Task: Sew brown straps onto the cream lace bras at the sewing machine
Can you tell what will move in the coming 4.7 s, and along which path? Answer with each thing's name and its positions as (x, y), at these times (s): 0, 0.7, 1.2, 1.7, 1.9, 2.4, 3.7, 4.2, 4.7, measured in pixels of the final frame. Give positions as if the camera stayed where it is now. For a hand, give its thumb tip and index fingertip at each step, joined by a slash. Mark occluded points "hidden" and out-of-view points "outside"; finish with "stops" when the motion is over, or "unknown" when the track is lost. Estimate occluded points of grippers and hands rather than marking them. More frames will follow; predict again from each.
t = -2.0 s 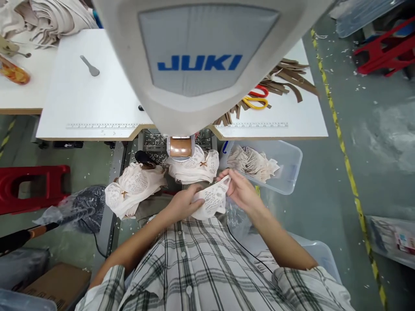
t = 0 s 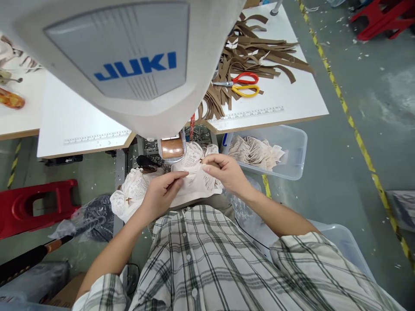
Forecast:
cream lace bra: (192, 184) (195, 190) (189, 197) (189, 194) (190, 188) (191, 186) (187, 172) (184, 170) (191, 162)
brown strap: (209, 162) (185, 182) (194, 189) (196, 182) (200, 169) (199, 173) (181, 147) (182, 145) hidden
left hand: (181, 181)/(188, 176) (178, 186)/(181, 188) (181, 181)/(183, 180) (178, 179)/(180, 180) (179, 180)/(182, 180) (182, 179)/(185, 180) (162, 165)/(172, 154) (161, 164)/(172, 155) (168, 159)/(172, 145)
right hand: (198, 171)/(198, 173) (186, 194)/(186, 197) (186, 189)/(183, 194) (188, 181)/(183, 183) (190, 168)/(190, 173) (192, 176)/(190, 179) (177, 151)/(173, 146) (186, 156)/(184, 135) (183, 139)/(175, 138)

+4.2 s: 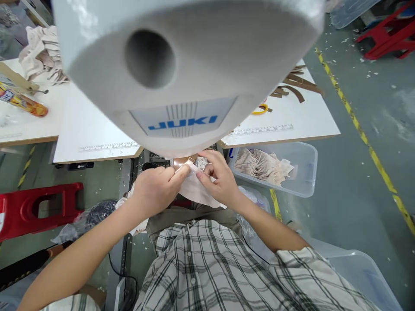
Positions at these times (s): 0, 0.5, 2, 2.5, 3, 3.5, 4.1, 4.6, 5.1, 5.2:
cream lace bra: (196, 186) (203, 178) (196, 176) (192, 232) (178, 204) (189, 205) (208, 199) (205, 201) (189, 208) (186, 208)
brown strap: (195, 161) hidden hidden (189, 186) (172, 185) (176, 193) (194, 191) (185, 193) (179, 203) (178, 203)
red and yellow scissors: (259, 109) (259, 109) (259, 109) (259, 109) (259, 109) (259, 109) (259, 109) (262, 108) (198, 207) (194, 206)
left hand: (173, 178)/(184, 170) (181, 174)/(186, 161) (167, 176)/(163, 168) (171, 197)/(177, 203) (154, 187)/(153, 188) (170, 187)/(173, 187) (181, 181)/(179, 188) (177, 184)/(177, 191) (174, 185)/(178, 186) (174, 186)/(178, 187)
right hand: (199, 172)/(197, 151) (196, 155)/(188, 153) (198, 159)/(196, 147) (184, 222)/(185, 223) (166, 185)/(166, 185) (178, 191)/(175, 182) (216, 150)/(207, 145) (256, 112)/(256, 102) (203, 206)/(201, 193) (198, 203)/(196, 191)

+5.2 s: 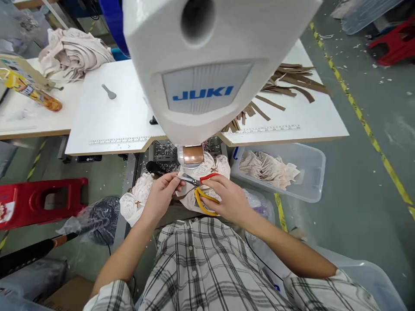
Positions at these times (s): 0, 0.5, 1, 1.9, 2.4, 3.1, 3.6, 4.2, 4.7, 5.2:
cream lace bra: (191, 199) (191, 198) (188, 197) (194, 200) (216, 194) (214, 166) (215, 167) (213, 168) (207, 165) (203, 174)
brown strap: (184, 194) (183, 194) (180, 191) (184, 179) (219, 157) hidden hidden hidden hidden hidden
red and yellow scissors: (202, 188) (207, 192) (197, 189) (258, 110) stops
left hand: (180, 177)/(184, 178) (175, 173)/(177, 182) (175, 174)/(178, 182) (167, 175)/(169, 180) (200, 170)/(201, 182) (189, 161)/(190, 152) (189, 160)/(190, 154) (188, 160)/(189, 155) (185, 161)/(186, 156) (176, 164)/(179, 158)
right hand: (203, 195)/(201, 183) (207, 199)/(205, 185) (197, 195)/(194, 184) (217, 169)/(211, 166) (211, 161)/(209, 162) (197, 132)/(202, 135) (197, 132)/(199, 134) (197, 131)/(196, 133) (196, 133)/(196, 137) (197, 138)/(192, 140)

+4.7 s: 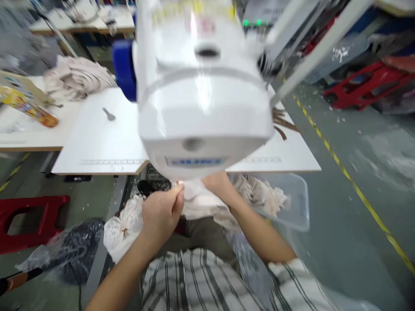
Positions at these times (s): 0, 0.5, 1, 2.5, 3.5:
cream lace bra: (202, 201) (199, 211) (198, 218) (200, 246) (206, 248)
brown strap: hidden hidden (200, 189) (196, 211) hidden
left hand: (181, 196)/(182, 190) (172, 200)/(176, 192) (174, 204)/(179, 198) (194, 240)/(185, 256) (205, 225)/(208, 222)
right hand: (193, 169)/(193, 172) (194, 173)/(188, 174) (204, 183)/(199, 188) (221, 217)/(219, 209) (218, 242)/(214, 225)

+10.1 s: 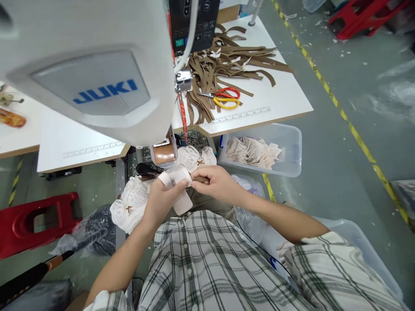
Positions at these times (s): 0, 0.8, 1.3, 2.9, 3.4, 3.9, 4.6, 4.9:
cream lace bra: (177, 186) (151, 175) (160, 170) (160, 167) (163, 166) (166, 164) stops
brown strap: (199, 179) (167, 156) hidden hidden hidden hidden hidden hidden
left hand: (185, 181)/(183, 177) (151, 205)/(148, 167) (164, 181)/(167, 162) (170, 172)/(161, 154) (172, 170)/(160, 154) (172, 169)/(161, 150) (170, 173)/(155, 151) (180, 178)/(149, 152)
right hand: (193, 184)/(197, 188) (173, 163)/(179, 164) (169, 157)/(179, 156) unknown

